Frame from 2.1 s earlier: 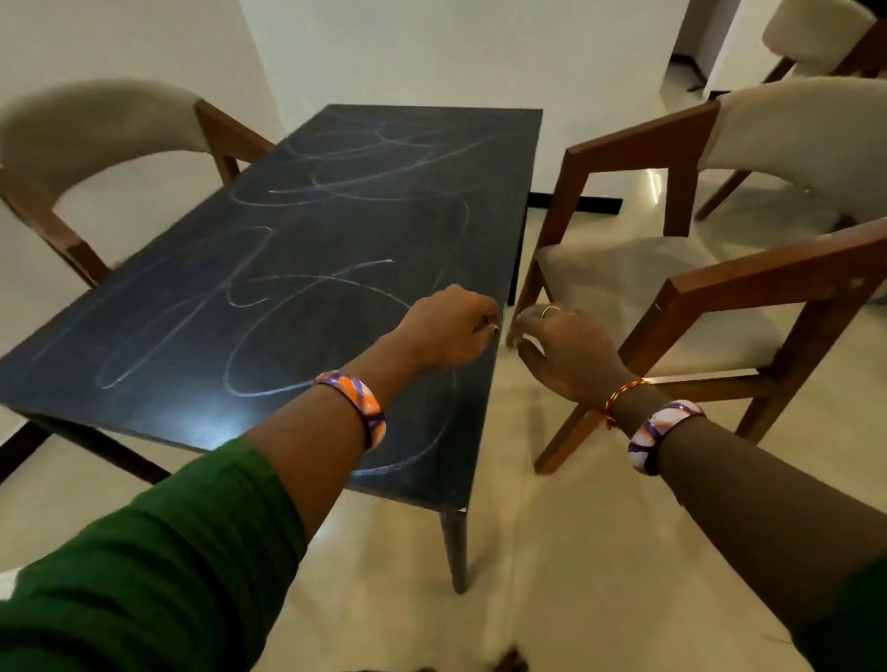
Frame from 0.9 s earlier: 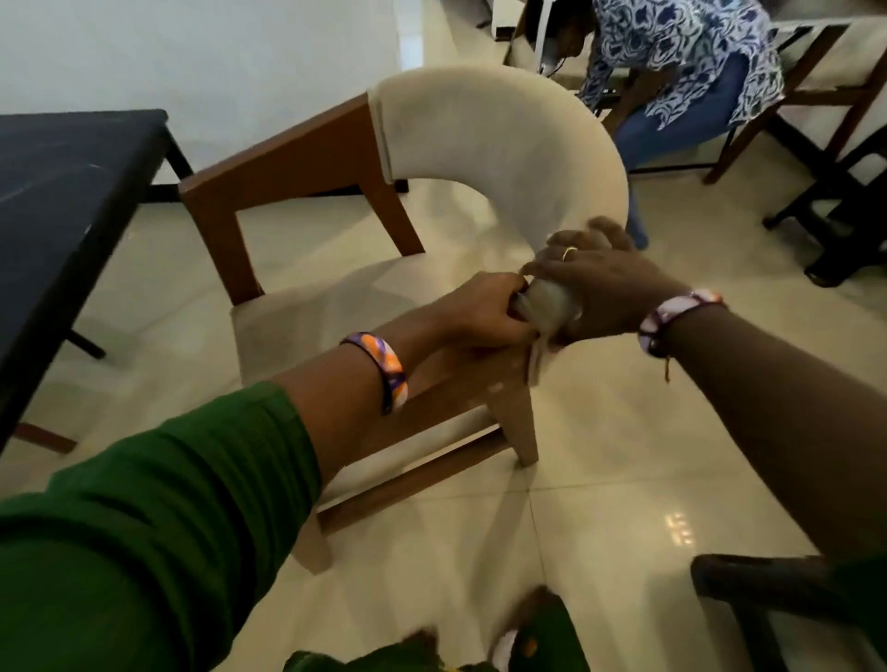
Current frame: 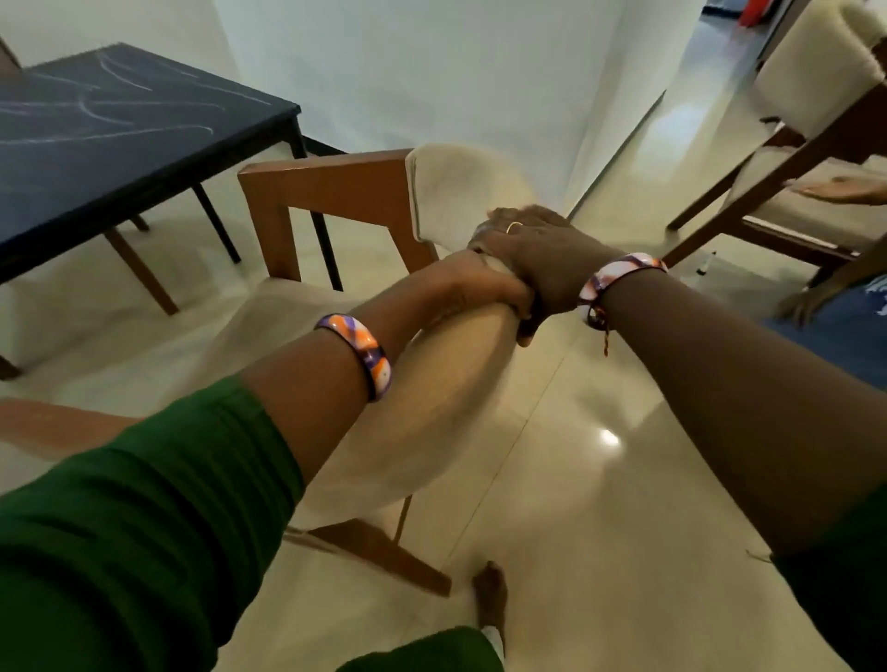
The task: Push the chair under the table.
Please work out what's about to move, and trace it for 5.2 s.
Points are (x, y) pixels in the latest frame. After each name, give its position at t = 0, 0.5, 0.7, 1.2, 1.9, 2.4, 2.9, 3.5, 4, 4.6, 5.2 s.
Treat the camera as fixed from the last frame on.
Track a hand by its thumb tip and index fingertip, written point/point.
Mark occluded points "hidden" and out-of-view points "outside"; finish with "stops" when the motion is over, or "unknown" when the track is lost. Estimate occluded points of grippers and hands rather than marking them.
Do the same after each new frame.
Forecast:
wooden armchair with beige upholstery: (326, 388) (321, 397) (338, 403) (375, 403) (364, 425) (300, 427) (245, 401) (238, 393) (240, 408) (225, 401) (230, 399)
left hand: (530, 311)/(501, 273) (511, 300)/(472, 279) (519, 300)/(464, 289) (555, 372)/(473, 361) (499, 409)/(396, 442) (237, 463)/(198, 478) (90, 399)/(75, 416) (62, 370)/(84, 402) (56, 406)/(96, 436) (25, 389)/(60, 420) (76, 353)/(94, 385)
right hand: (519, 341)/(467, 248) (515, 302)/(467, 247) (515, 301)/(472, 244) (564, 378)/(514, 310) (559, 397)/(483, 334) (403, 440)/(360, 357) (257, 387)/(254, 319) (238, 364)/(230, 301) (247, 385)/(253, 322) (225, 375)/(208, 308) (276, 349)/(235, 287)

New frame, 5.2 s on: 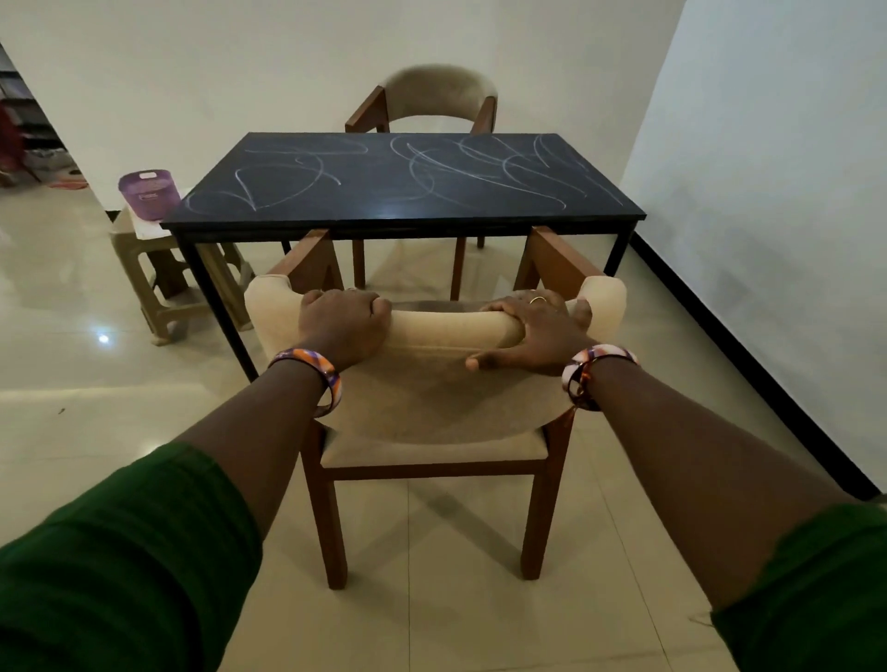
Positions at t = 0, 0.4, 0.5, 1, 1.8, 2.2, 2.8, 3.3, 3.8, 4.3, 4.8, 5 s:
wooden armchair with beige upholstery: (435, 381) (419, 378) (398, 378) (397, 158) stops
wooden armchair with beige upholstery: (427, 119) (427, 119) (427, 119) (427, 119) (427, 119) (427, 119) (427, 119) (427, 119) (427, 119) (427, 119) (442, 137) (446, 136)
left hand: (392, 292)/(385, 314) (586, 336)/(558, 309) (601, 352)/(574, 319) (566, 308)/(548, 304) (689, 191)/(671, 196) (692, 175)/(674, 179) (649, 150)/(635, 157) unknown
right hand: (481, 365)/(491, 311) (586, 355)/(572, 296) (579, 321)/(582, 285) (631, 276)/(595, 255) (702, 203)/(686, 197) (704, 172)/(691, 167) (663, 139)/(652, 138) (605, 112)/(594, 112) (563, 102)/(552, 104) (528, 95)/(521, 96) (495, 101)/(480, 100) (498, 98)/(483, 97)

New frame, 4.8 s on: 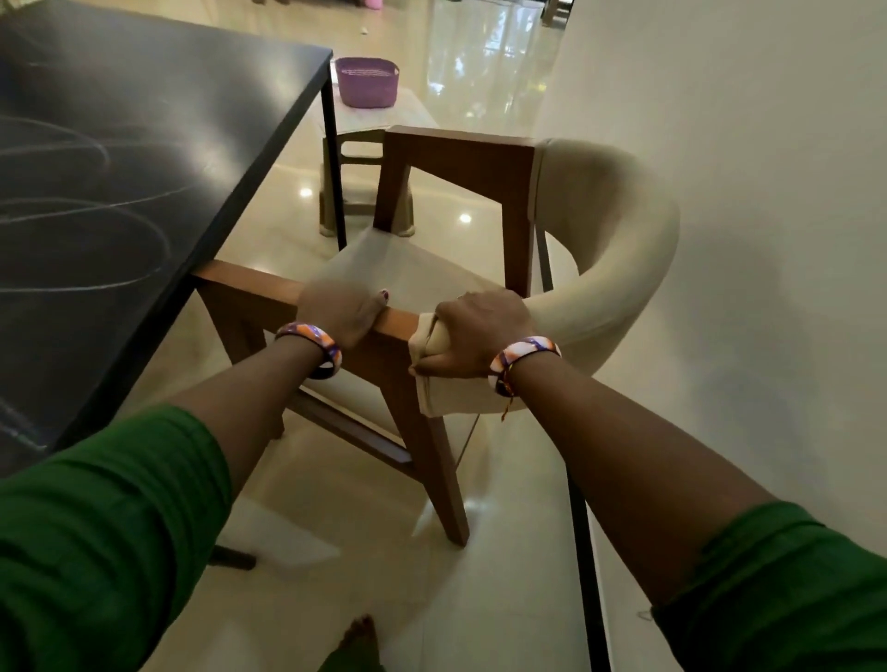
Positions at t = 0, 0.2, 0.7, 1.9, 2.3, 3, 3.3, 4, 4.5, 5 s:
wooden armchair with beige upholstery: (443, 305) (444, 311) (465, 366) (452, 315) (440, 292) (421, 302) (413, 292) (407, 280) (400, 271) (397, 272)
left hand: (383, 287)/(365, 306) (387, 294)/(367, 316) (437, 417)/(413, 428) (451, 348)/(425, 369) (427, 291)/(410, 303) (429, 309)/(429, 348) (408, 288)/(406, 323) (388, 276)/(398, 313) (366, 265)/(374, 298) (378, 268)/(375, 299)
right hand: (410, 360)/(440, 321) (420, 369)/(445, 325) (556, 467)/(559, 421) (603, 299)/(600, 298) (587, 254)/(585, 260) (501, 320)/(526, 326) (471, 303)/(505, 308) (450, 287)/(486, 291) (425, 274)/(468, 291) (434, 271)/(458, 274)

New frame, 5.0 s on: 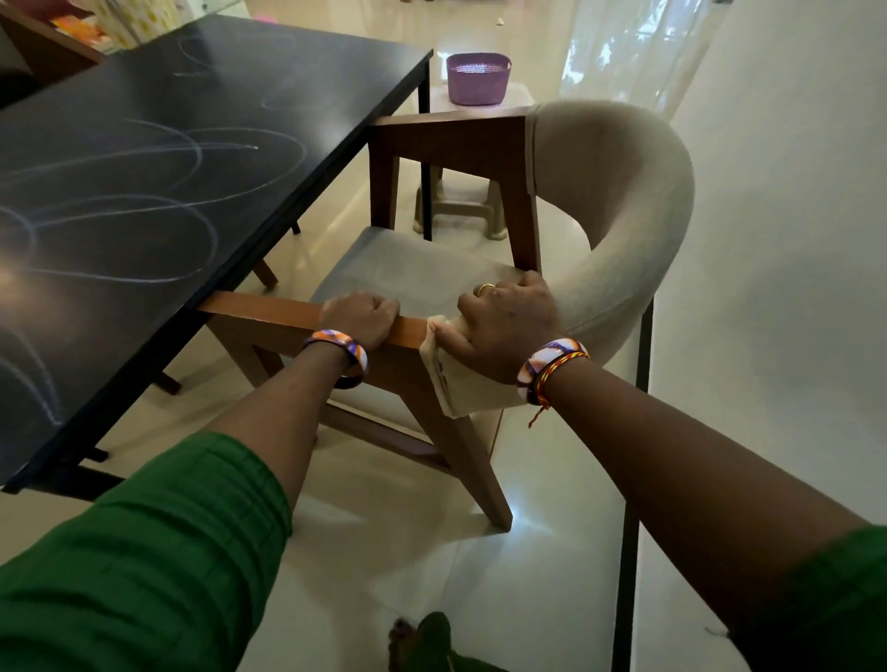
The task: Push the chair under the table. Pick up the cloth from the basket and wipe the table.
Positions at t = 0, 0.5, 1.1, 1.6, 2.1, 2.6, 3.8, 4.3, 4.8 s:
wooden armchair with beige upholstery: (457, 284) (466, 288) (409, 351) stops
brown checkered cloth: hidden hidden hidden hidden hidden hidden (500, 33) (474, 62) (470, 76)
left hand: (390, 295)/(386, 326) (584, 273)/(565, 282) (630, 165)/(631, 170) (565, 125)/(548, 104) (525, 107)/(524, 104) (542, 80)/(537, 91) (508, 48)/(502, 61) (485, 76)/(472, 75) (475, 76)/(476, 86)
right hand: (429, 313)/(473, 313) (606, 223)/(599, 219) (629, 126)/(603, 127) (587, 112)/(569, 99) (532, 102)/(547, 128) (552, 119)/(564, 134) (530, 42)/(528, 53) (485, 81)/(474, 84) (473, 88)/(465, 91)

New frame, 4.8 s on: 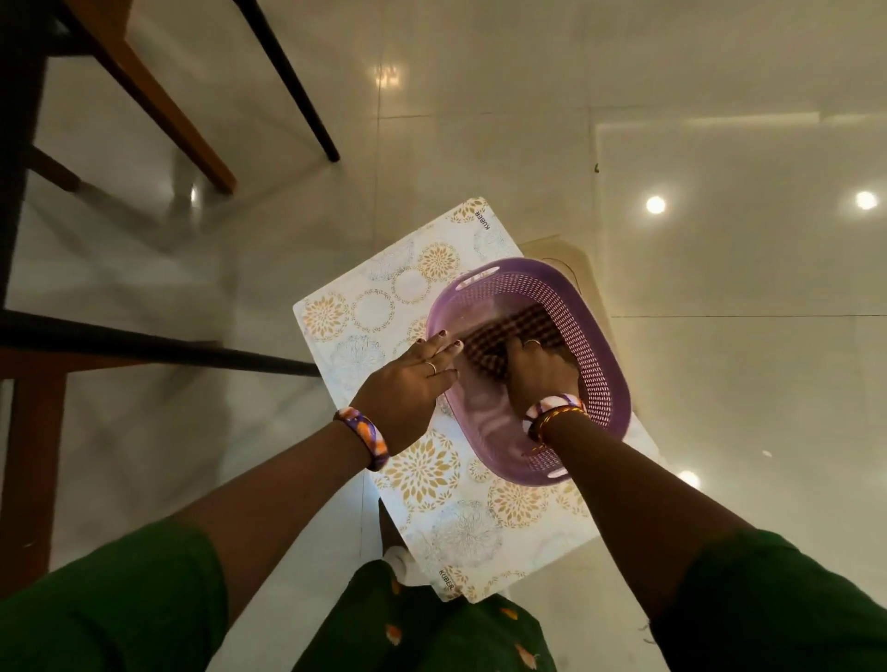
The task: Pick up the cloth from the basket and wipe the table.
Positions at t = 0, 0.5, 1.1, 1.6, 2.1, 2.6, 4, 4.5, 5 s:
brown checkered cloth: (520, 346) (536, 392) (651, 662) outside outside outside outside outside outside
left hand: (430, 389)/(449, 391) (464, 395)/(467, 376) (639, 540)/(642, 505) outside outside outside outside outside outside
right hand: (512, 363)/(513, 342) (566, 346)/(549, 362) (662, 611)/(669, 577) outside outside outside outside outside outside

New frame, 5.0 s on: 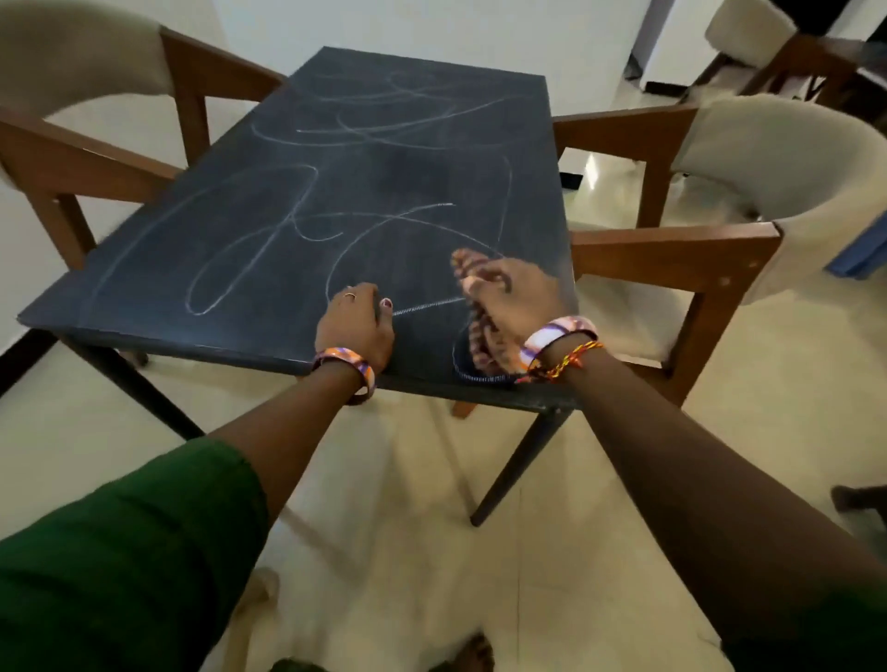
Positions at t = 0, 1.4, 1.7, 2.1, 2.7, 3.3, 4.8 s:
brown checkered cloth: (488, 316) (448, 317) (499, 258) (532, 261) (527, 306) (461, 354) (381, 350)
left hand: (379, 298)/(366, 289) (375, 305)/(351, 280) (375, 305)/(351, 278) (374, 305)/(351, 278) (375, 308)/(351, 282) (374, 306)/(354, 282) (296, 292)/(291, 269)
right hand: (472, 278)/(479, 280) (432, 296)/(432, 265) (472, 244)/(486, 224) (505, 248)/(516, 230) (500, 284)/(515, 261) (421, 331)/(448, 300) (331, 361)/(355, 327)

